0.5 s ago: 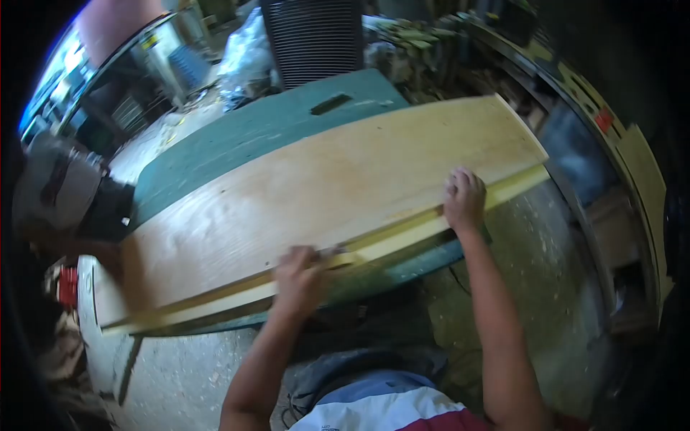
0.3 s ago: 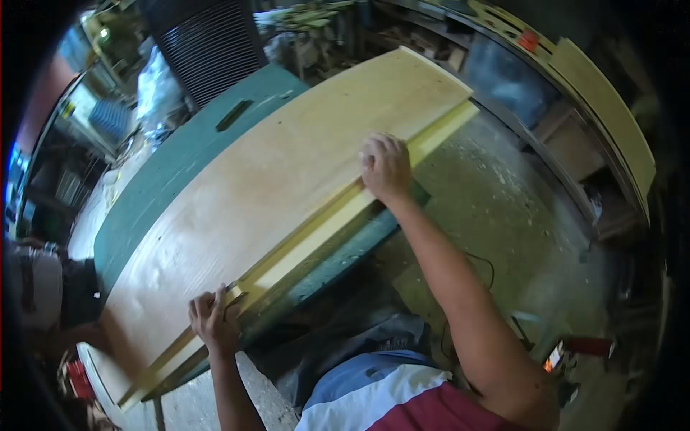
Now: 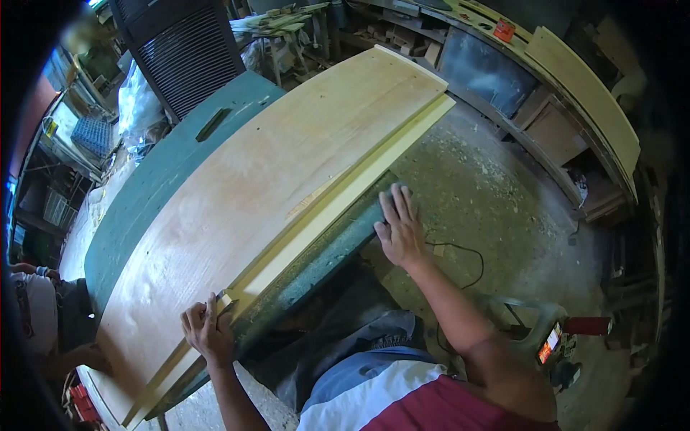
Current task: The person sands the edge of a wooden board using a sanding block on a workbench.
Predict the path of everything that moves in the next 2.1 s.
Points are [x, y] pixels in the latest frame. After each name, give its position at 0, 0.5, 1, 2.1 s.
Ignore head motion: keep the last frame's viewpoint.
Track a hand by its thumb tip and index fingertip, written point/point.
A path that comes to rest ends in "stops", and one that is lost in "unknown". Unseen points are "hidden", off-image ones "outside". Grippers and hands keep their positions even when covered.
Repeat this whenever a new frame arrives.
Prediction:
small sanding block: [222, 304] [219, 310] [224, 300] [293, 226]
left hand: [225, 314]/[213, 296] [218, 314]/[205, 296] [221, 306]/[210, 287] [291, 239]/[282, 217]
right hand: [379, 222]/[385, 192] [366, 289]/[376, 278] [564, 337]/[564, 340] [557, 337]/[558, 341]

